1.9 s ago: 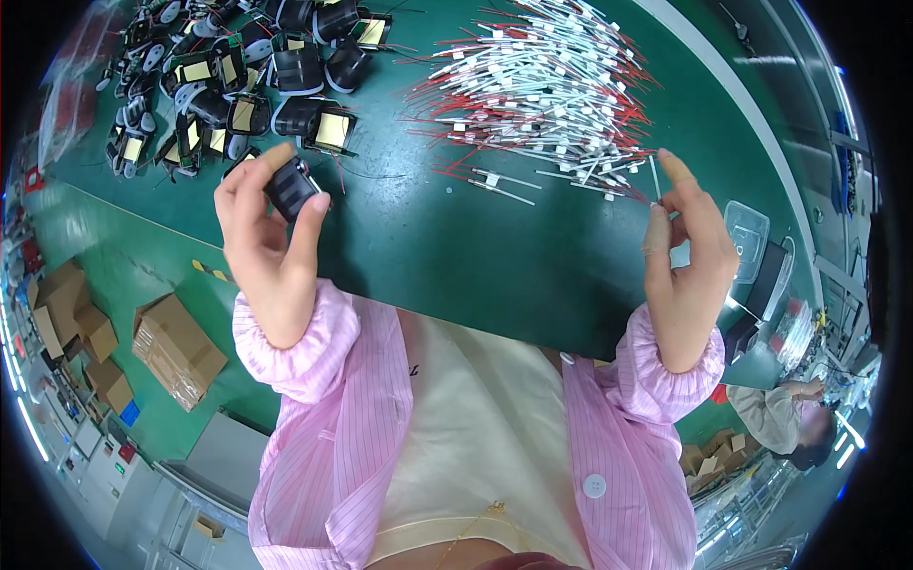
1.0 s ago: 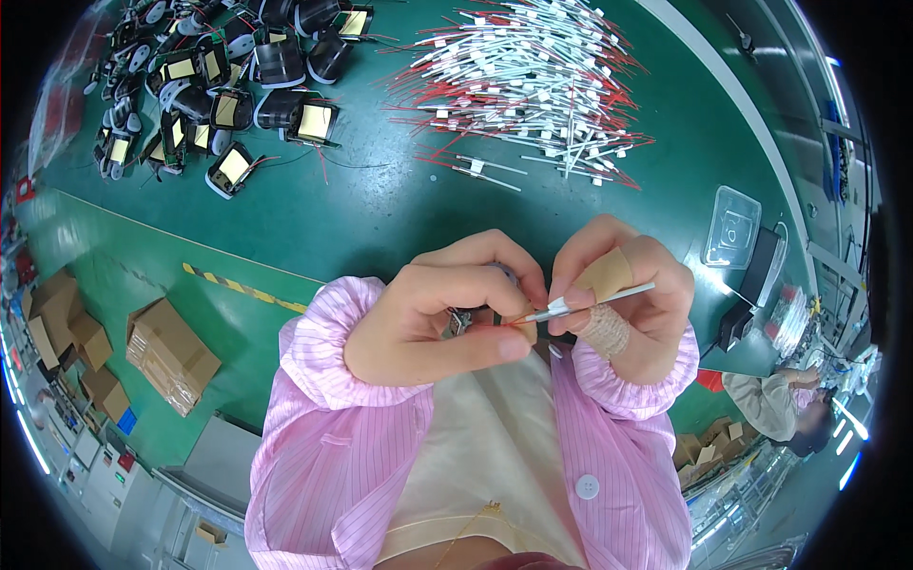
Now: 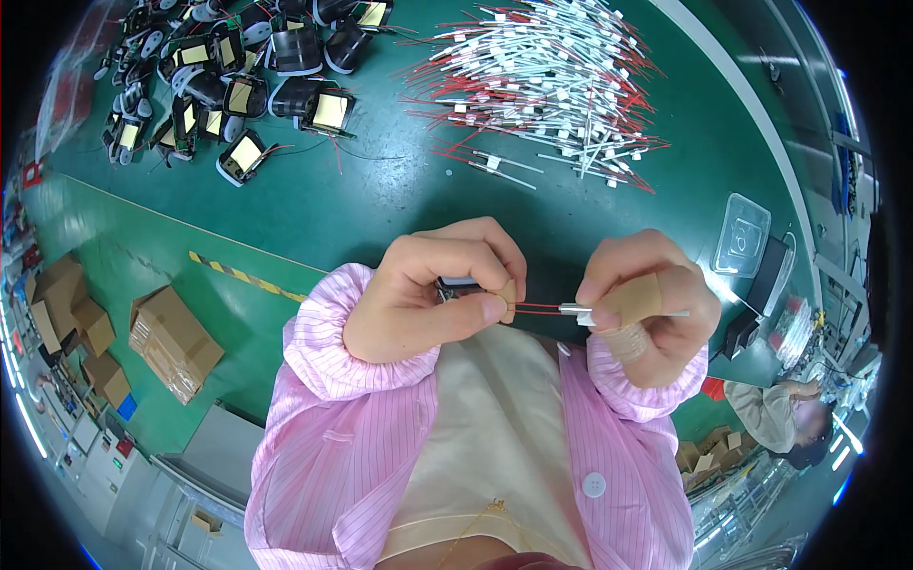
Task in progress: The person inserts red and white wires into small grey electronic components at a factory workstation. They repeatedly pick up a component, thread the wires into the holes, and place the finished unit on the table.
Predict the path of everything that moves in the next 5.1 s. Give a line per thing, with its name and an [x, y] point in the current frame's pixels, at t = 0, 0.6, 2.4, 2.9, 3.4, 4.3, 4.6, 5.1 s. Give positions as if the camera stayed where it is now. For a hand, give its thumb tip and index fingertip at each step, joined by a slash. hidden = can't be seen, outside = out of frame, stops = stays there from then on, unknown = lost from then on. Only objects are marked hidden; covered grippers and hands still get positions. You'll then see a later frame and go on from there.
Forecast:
black battery component with grey cap: [456, 286] [457, 250] [491, 315] [493, 312] [495, 313] [466, 305] [465, 286] [460, 288]
white sleeved wire with red leads: [582, 311] [591, 283] [602, 343] [587, 346] [582, 360] [516, 296] [522, 293] [500, 291]
left hand: [500, 314]/[504, 317] [496, 299]/[505, 288] [514, 328]/[518, 221] [512, 333]/[514, 216] [506, 328]/[518, 210] [477, 316]/[494, 268] [486, 331]/[489, 248] [478, 319]/[479, 259]
right hand: [578, 319]/[598, 305] [533, 299]/[543, 281] [535, 321]/[556, 314] [531, 312]/[549, 309] [531, 315]/[547, 312] [515, 317]/[531, 292] [525, 312]/[540, 293] [503, 306]/[520, 302]

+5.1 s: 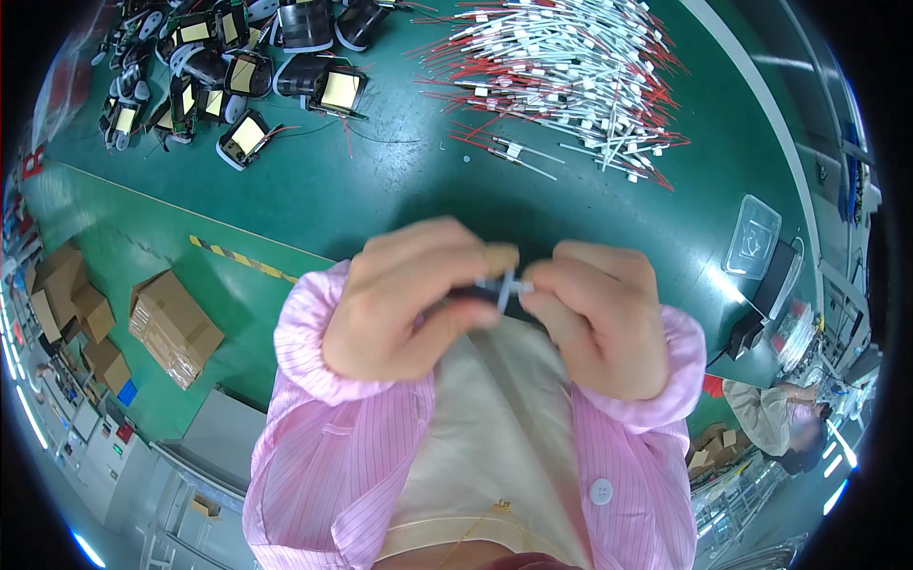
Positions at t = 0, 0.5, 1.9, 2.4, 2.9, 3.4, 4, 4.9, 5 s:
black battery component with grey cap: [488, 288] [711, 102] outside hidden hidden hidden hidden hidden hidden
white sleeved wire with red leads: [522, 288] [730, 137] hidden hidden hidden hidden hidden hidden hidden
black battery component with grey cap: [340, 90] [340, 90] [433, 288] [464, 266] [475, 254] [483, 269] [466, 263] [486, 297] [480, 295]
white sleeved wire with red leads: [509, 157] [509, 157] [518, 265] [566, 292] [565, 316] [564, 332] [603, 323] [612, 328] [605, 337]
left hand: [498, 317]/[501, 254] [304, 109]/[288, 115] [486, 277]/[499, 278] [513, 302]/[516, 279] [522, 314]/[517, 289] [520, 326]/[527, 317] [513, 324]/[519, 311] [499, 290]/[467, 167] [499, 291]/[443, 161]
right hand: [524, 303]/[541, 300] [744, 137]/[718, 151] [551, 293]/[547, 281] [572, 291]/[569, 279] [558, 320]/[566, 306] [548, 346]/[559, 324] [537, 338]/[550, 315] [541, 306]/[552, 293] [539, 308]/[553, 302]

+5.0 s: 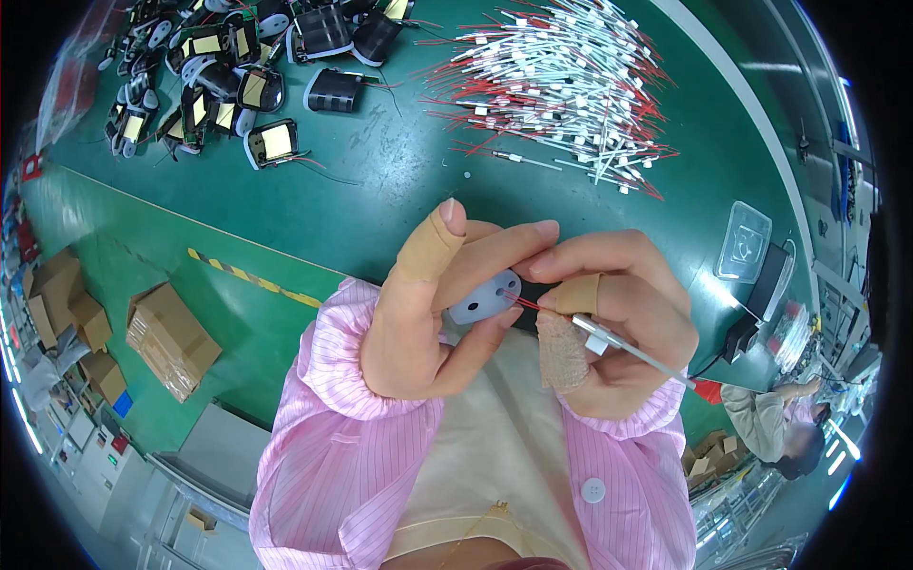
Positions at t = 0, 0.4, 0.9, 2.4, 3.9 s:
black battery component with grey cap: [484, 298] [481, 298] [475, 289] [476, 279] [484, 273]
white sleeved wire with red leads: [599, 333] [600, 324] [586, 323] [544, 314] [519, 273]
left hand: [499, 298]/[452, 176] [485, 293]/[455, 176] [482, 284]/[447, 164] [471, 272]/[455, 164] [477, 310]/[487, 230]
right hand: [537, 311]/[550, 304] [534, 304]/[549, 294] [526, 299]/[538, 291] [504, 285]/[521, 265] [521, 290]/[527, 271]

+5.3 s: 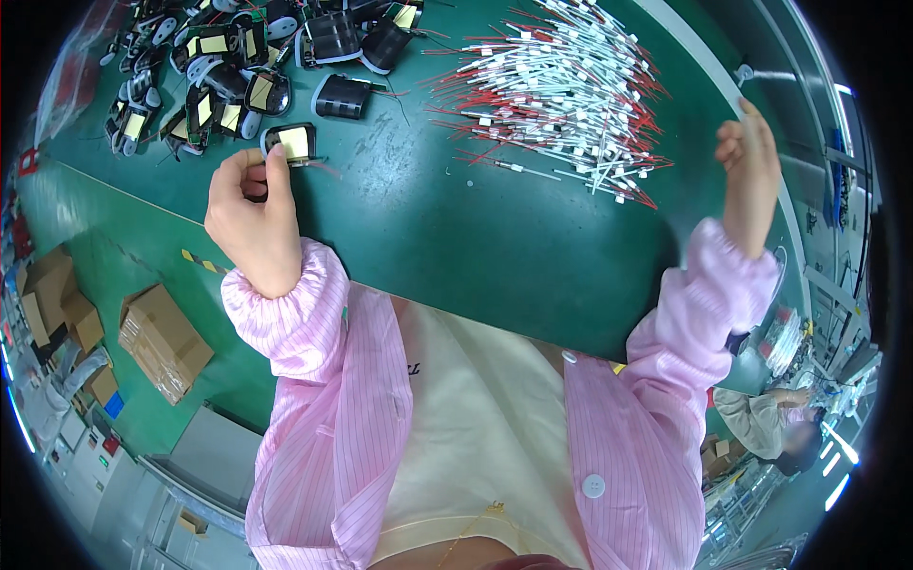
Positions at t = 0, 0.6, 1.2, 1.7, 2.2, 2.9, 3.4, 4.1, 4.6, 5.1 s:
black battery component with grey cap: [290, 144] [330, 240] [466, 262] [453, 250] [470, 247] [491, 260] [491, 265] [537, 288] [538, 293] [537, 299]
white sleeved wire with red leads: [516, 168] [521, 242] [513, 299] [564, 263] [556, 268] [598, 308] [610, 312] [631, 324] [616, 344] [607, 340]
left hand: [277, 146]/[262, 157] [322, 247]/[323, 204] [489, 308]/[490, 300] [461, 290]/[472, 286] [489, 287]/[504, 268] [516, 307]/[524, 298] [516, 306]/[524, 299] [538, 325]/[509, 183] [537, 326]/[525, 190] [512, 315]/[524, 198]
right hand: [746, 114]/[731, 101] [532, 255]/[533, 238] [539, 298]/[541, 309] [590, 270]/[592, 265] [575, 276]/[580, 280] [538, 309]/[549, 286] [542, 312]/[555, 298] [552, 320]/[573, 312] [549, 322]/[574, 320] [555, 318]/[567, 317]

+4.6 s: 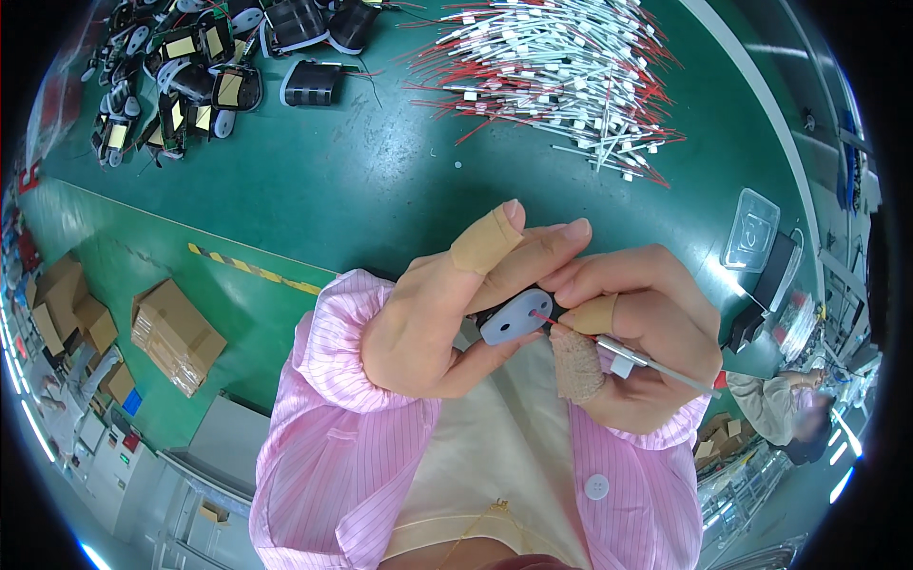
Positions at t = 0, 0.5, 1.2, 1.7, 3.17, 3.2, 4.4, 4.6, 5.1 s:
black battery component with grey cap: [514, 316] [516, 315] [516, 311] [519, 308] [516, 304] [515, 306] [476, 298] [484, 282] [509, 330]
white sleeved wire with red leads: [622, 352] [612, 346] [618, 330] [615, 326] [605, 347] [601, 348] [531, 293] [534, 289] [539, 327]
left hand: [536, 323]/[512, 174] [510, 309]/[511, 183] [522, 306]/[507, 177] [519, 304]/[516, 176] [541, 313]/[502, 175] [541, 312]/[501, 176] [493, 369]/[505, 256] [497, 324]/[506, 238] [511, 334]/[520, 282]
right hand: [549, 321]/[576, 321] [556, 316]/[569, 316] [561, 317]/[569, 308] [564, 314]/[569, 305] [545, 310]/[566, 310] [541, 310]/[566, 310] [532, 310]/[556, 290] [536, 306]/[558, 298] [531, 324]/[562, 331]

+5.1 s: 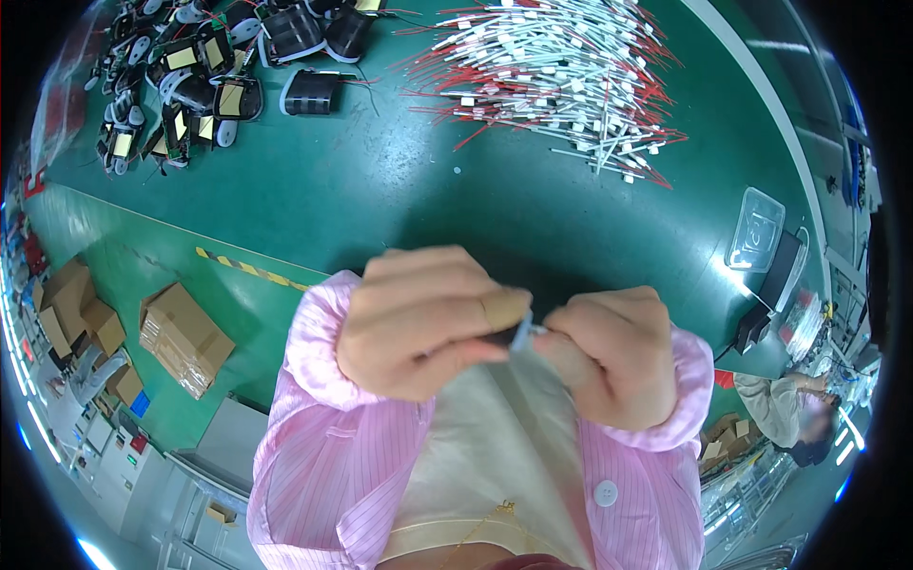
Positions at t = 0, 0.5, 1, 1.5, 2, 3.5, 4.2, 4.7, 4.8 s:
black battery component with grey cap: [508, 333] [703, 122] hidden hidden hidden hidden hidden hidden hidden
white sleeved wire with red leads: [538, 331] [724, 158] hidden hidden hidden hidden hidden hidden hidden
black battery component with grey cap: [311, 93] [311, 93] [333, 115] [352, 157] hidden [492, 292] [513, 308] [514, 336] [512, 335]
white sleeved wire with red leads: hidden hidden hidden hidden [536, 269] [607, 325] [657, 304] [636, 366] [628, 371]
left hand: [511, 337]/[518, 286] [354, 121]/[299, 79] [335, 136]/[311, 93] [366, 166]/[349, 111] [493, 285]/[494, 232] [514, 320]/[527, 317] [521, 319]/[537, 236] [513, 322]/[548, 246] [511, 319]/[544, 238]
right hand: [530, 327]/[561, 334] [740, 153]/[714, 175] [607, 124]/[594, 96] [597, 112]/[583, 94] [563, 277]/[563, 258] [544, 335]/[557, 322] [583, 302]/[598, 286] [559, 338]/[586, 323] [555, 338]/[582, 327]

